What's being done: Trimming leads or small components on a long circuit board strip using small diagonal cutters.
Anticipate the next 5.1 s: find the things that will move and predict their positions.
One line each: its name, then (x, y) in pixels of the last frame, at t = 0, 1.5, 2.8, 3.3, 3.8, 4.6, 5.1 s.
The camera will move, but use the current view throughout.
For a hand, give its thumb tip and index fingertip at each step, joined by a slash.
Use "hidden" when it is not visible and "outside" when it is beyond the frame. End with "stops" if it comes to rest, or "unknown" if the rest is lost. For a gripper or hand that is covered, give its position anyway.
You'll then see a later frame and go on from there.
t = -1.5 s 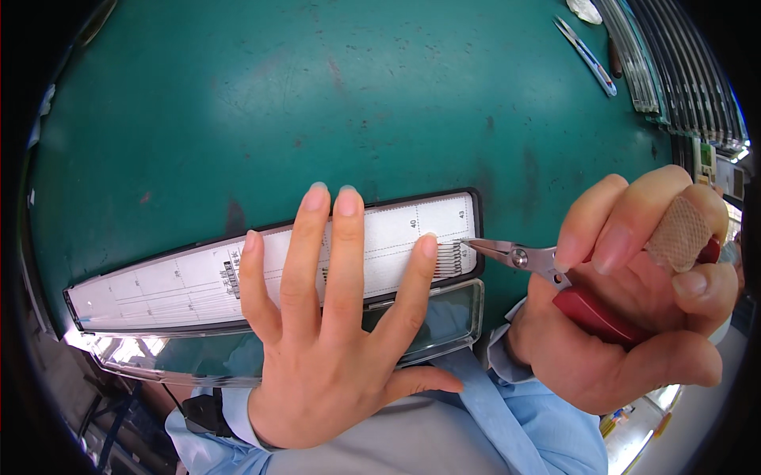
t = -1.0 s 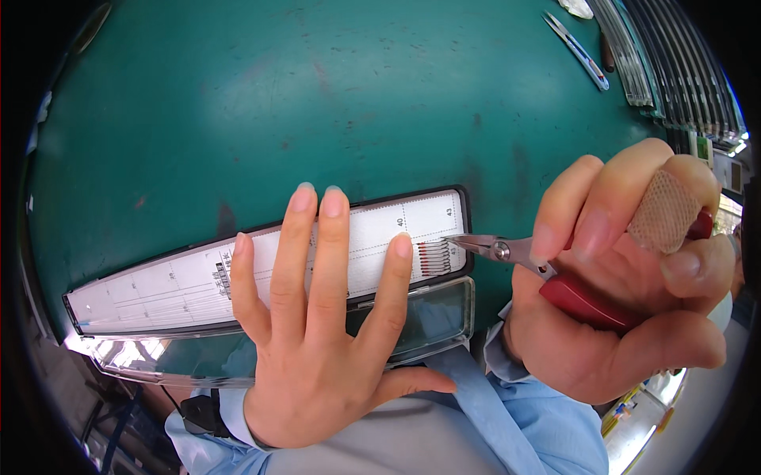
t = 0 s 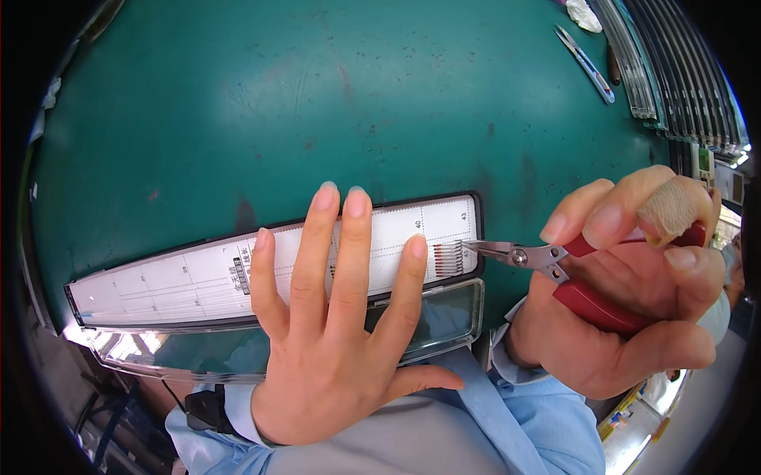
red-handled pliers: (556, 264) (581, 202) stops
left hand: (456, 376)/(415, 243) (339, 421)/(382, 413) unknown
right hand: (713, 378)/(693, 216) (580, 239)/(592, 232) (575, 205)/(594, 193) (573, 198)/(588, 185) (584, 205)/(595, 190) (641, 274)/(628, 273) (624, 250)/(608, 242)

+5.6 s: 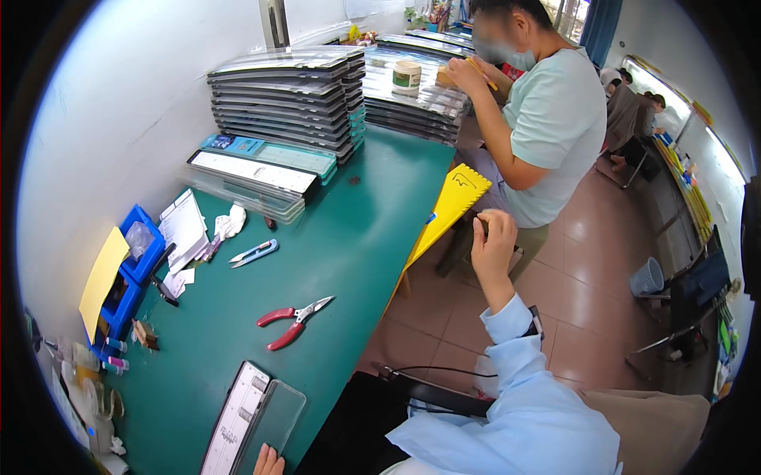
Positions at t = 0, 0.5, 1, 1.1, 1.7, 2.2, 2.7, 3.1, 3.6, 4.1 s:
left hand: outside/(280, 459) outside/(281, 461) (274, 474)/(279, 469) outside outside/(267, 471) outside outside outside outside outside
right hand: (476, 219)/(481, 222) (466, 212)/(467, 210) (470, 231)/(472, 225) (450, 279)/(453, 270) unknown

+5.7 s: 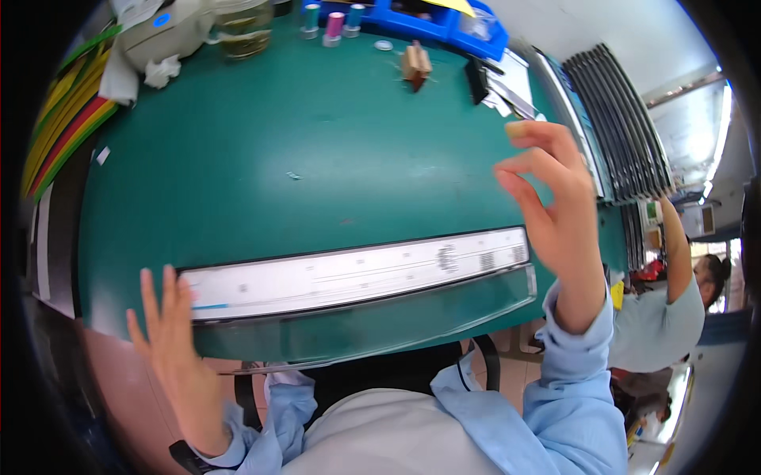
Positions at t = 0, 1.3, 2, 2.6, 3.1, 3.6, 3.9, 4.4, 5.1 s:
red-handled pliers: (561, 256) (561, 256) (561, 256) (561, 256) (561, 256) (561, 256) (561, 256) (566, 227) (535, 247)
left hand: (186, 343)/(185, 284) (164, 335)/(163, 280) (178, 334)/(168, 271) (181, 333)/(170, 271) (173, 331)/(170, 282) (449, 306)/(463, 260) (462, 305)/(464, 256) (471, 336)/(467, 257) unknown
right hand: (493, 190)/(489, 180) (443, 193)/(446, 183) (526, 222)/(537, 228) unknown

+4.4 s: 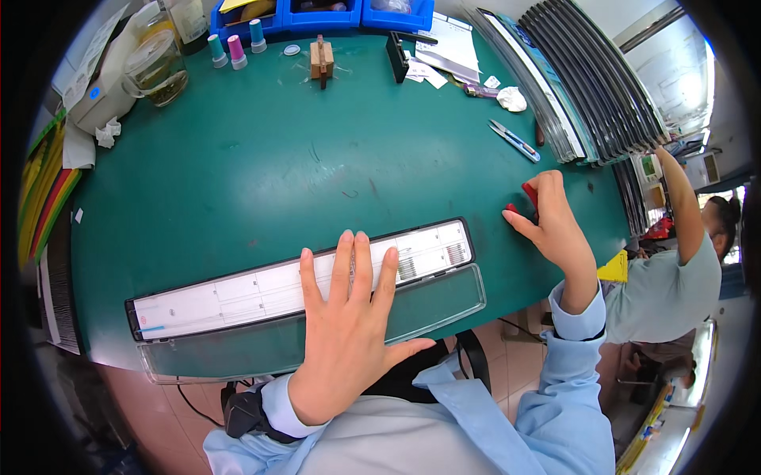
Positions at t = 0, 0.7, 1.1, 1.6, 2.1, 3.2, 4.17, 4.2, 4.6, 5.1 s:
red-handled pliers: (528, 199) (444, 237) (444, 247) (445, 261) (443, 260) (434, 258) (447, 260) (447, 259) (445, 248) (436, 251)
right hand: (514, 213)/(528, 184) (528, 243)/(483, 213) (544, 270)/(483, 212) (537, 283)/(478, 228) (520, 289)/(471, 227) (519, 283)/(466, 238) (548, 265)/(487, 216) (547, 264)/(486, 215) (528, 219)/(464, 190) (506, 241)/(439, 204)

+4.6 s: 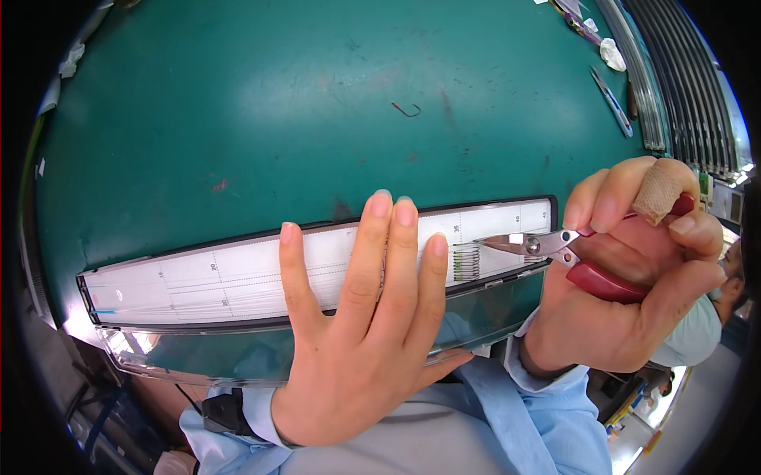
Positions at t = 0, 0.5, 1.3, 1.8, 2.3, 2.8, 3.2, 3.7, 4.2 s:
red-handled pliers: (568, 249) (563, 259) (591, 258) (598, 282) (579, 280) (578, 284) (579, 290) (585, 292) (587, 294)
thin fishing line with hooks: hidden hidden hidden (324, 364) (285, 370) (282, 371) (283, 361) stops
right hand: (723, 291)/(687, 204) (717, 339)/(676, 229) (717, 313)/(700, 246) (721, 209)/(709, 217) (708, 186)/(687, 197) (707, 182)/(685, 198) (712, 193)/(686, 205) (715, 195)/(698, 208) (716, 200)/(699, 215)

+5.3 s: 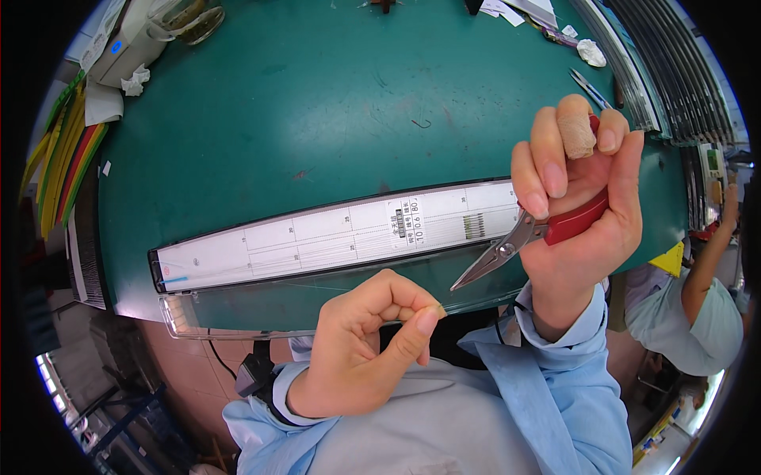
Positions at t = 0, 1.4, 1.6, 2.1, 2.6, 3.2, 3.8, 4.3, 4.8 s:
red-handled pliers: (535, 228) (532, 222) (531, 222) (533, 222) (536, 221) (554, 224) (540, 193) (526, 197) (509, 179)
left hand: (431, 319)/(433, 313) (430, 314)/(432, 303) (432, 310)/(432, 301) (430, 309)/(431, 299) (429, 306)/(432, 298) (424, 301)/(418, 261) (434, 282)/(450, 217) (439, 289)/(453, 222) (452, 285)/(453, 223)
right hand: (644, 137)/(614, 152) (636, 129)/(606, 143) (637, 129)/(606, 143) (641, 132)/(611, 146) (644, 133)/(614, 147) (669, 150)/(642, 158) (671, 195)/(621, 153) (662, 227)/(598, 167) (656, 200)/(567, 132)

